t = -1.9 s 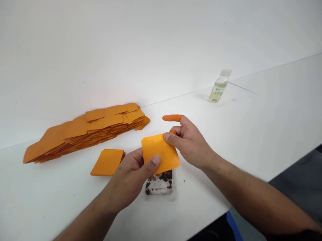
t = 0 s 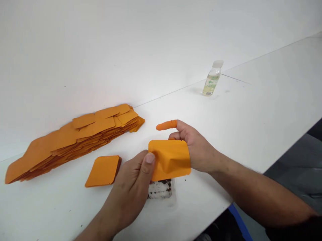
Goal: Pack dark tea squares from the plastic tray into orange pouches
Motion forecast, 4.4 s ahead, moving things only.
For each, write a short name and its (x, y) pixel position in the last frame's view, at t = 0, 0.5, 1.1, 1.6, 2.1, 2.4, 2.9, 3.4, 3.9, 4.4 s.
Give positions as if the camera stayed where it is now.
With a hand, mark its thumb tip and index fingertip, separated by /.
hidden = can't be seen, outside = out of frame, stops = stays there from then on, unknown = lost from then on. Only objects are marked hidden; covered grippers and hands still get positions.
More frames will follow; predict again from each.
orange pouch: (170, 159) (167, 172) (158, 176) (78, 160) (89, 163) (96, 164) (92, 165) (98, 168) (104, 170) (130, 175)
dark tea square: hidden hidden hidden hidden hidden hidden hidden (158, 171) (156, 170) (149, 160)
left hand: (154, 155)/(153, 168) (159, 175)/(165, 150) (154, 176)/(160, 160) (116, 161)/(102, 144) unknown
right hand: (164, 154)/(158, 131) (164, 174)/(149, 146) (165, 166)/(146, 145) (165, 168)/(152, 165) (164, 174)/(152, 165) (164, 175)/(151, 164) (163, 173)/(146, 156) (165, 174)/(140, 148) (163, 170)/(137, 152) (161, 153)/(142, 127)

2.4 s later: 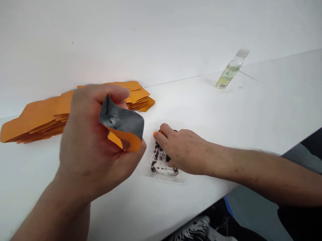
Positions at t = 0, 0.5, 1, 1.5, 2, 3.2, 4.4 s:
orange pouch: (122, 125) (117, 125) (123, 129) (127, 133) (151, 145) (161, 144) (163, 149)
dark tea square: hidden hidden (170, 150) (167, 149) (170, 134) (178, 124) (183, 130)
left hand: (140, 132)/(131, 111) (135, 136)/(128, 104) unknown
right hand: (173, 155)/(162, 143) (173, 153)/(157, 135) (175, 154)/(152, 126) (174, 150)/(149, 129) (181, 129)/(165, 100) (190, 121)/(189, 72) (193, 124)/(189, 92)

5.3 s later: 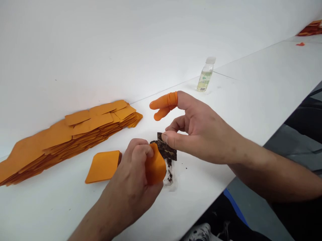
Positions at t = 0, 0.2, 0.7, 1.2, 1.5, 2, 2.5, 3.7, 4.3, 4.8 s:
orange pouch: (155, 165) (157, 166) (160, 166) (163, 160) (164, 162) (165, 169) (166, 168) (165, 172) (160, 162) (158, 159)
dark tea square: (167, 146) (168, 146) (170, 145) (174, 146) (174, 146) (171, 154) (169, 150) (167, 156) (159, 151) (161, 159)
left hand: (148, 174)/(153, 162) (151, 173)/(156, 154) (159, 170)/(162, 154) (161, 170)/(161, 151) (161, 172)/(159, 157) (163, 179)/(159, 163) (166, 179)/(162, 163) (167, 182)/(164, 158) (164, 173)/(156, 144) (158, 169)/(156, 142)
right hand: (168, 133)/(153, 110) (168, 133)/(154, 113) (169, 134)/(156, 112) (174, 135)/(160, 111) (174, 133)/(159, 111) (170, 139)/(158, 117) (169, 143)/(158, 132) (170, 147)/(162, 135) (166, 155)/(155, 144) (159, 162)/(147, 139)

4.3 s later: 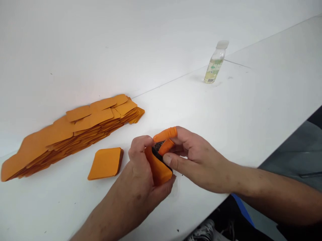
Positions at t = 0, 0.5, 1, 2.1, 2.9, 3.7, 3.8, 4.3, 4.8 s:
orange pouch: (159, 167) (157, 164) (161, 161) hidden (76, 120) stops
orange pouch: (105, 163) (105, 163) (105, 163) (105, 163) (105, 163) (135, 161) (142, 160) (162, 176) (156, 162)
dark tea square: (160, 153) (162, 160) hidden hidden hidden hidden hidden hidden hidden
left hand: (165, 174)/(157, 144) (160, 170)/(156, 141) (154, 170)/(160, 146) unknown
right hand: (167, 156)/(156, 145) (160, 164)/(147, 138) (167, 159)/(147, 134) (150, 124)/(152, 113) (160, 135)/(159, 120) (157, 136)/(155, 126) (155, 147)/(151, 131) (161, 156)/(147, 130) (157, 160)/(146, 128)

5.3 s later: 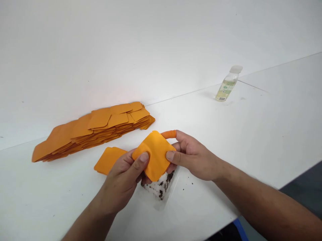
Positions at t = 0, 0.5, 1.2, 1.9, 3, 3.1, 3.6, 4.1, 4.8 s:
orange pouch: (154, 155) (151, 154) (157, 151) (147, 151) (161, 168) (162, 170) (175, 182) (168, 176) (101, 178)
left hand: (149, 154)/(152, 170) (153, 157)/(157, 164) (159, 158)/(161, 174) (151, 152)/(152, 177) (148, 148)/(155, 165) (150, 149)/(153, 171) (167, 183)/(175, 155) (158, 173)/(164, 160) (124, 165)/(121, 146)
right hand: (163, 152)/(158, 141) (165, 149)/(164, 133) (169, 142)/(167, 131) (160, 166)/(162, 134) (162, 163)/(161, 140) (163, 165)/(160, 142) (169, 174)/(161, 154) (169, 164)/(158, 138) (170, 160)/(160, 157)

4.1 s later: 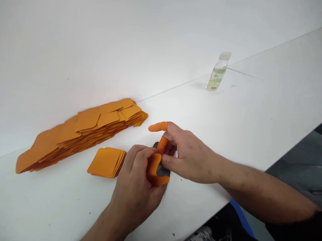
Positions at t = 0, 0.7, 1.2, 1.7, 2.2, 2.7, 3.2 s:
orange pouch: (158, 170) (107, 166) (134, 168) (141, 166) (143, 162) (141, 159) (150, 168)
dark tea square: hidden hidden (157, 145) (152, 151) (144, 149) (138, 149) hidden
left hand: (153, 168)/(158, 155) (115, 164)/(108, 145) (133, 169)/(133, 149) (142, 167)/(142, 149) (145, 165)/(140, 146) (151, 160)/(137, 147) (152, 169)/(146, 149)
right hand: (163, 157)/(150, 133) (166, 154)/(156, 152) (161, 140)/(149, 130) (159, 139)/(157, 117) (153, 149)/(154, 134) (144, 159)/(141, 148) (149, 166)/(139, 141)

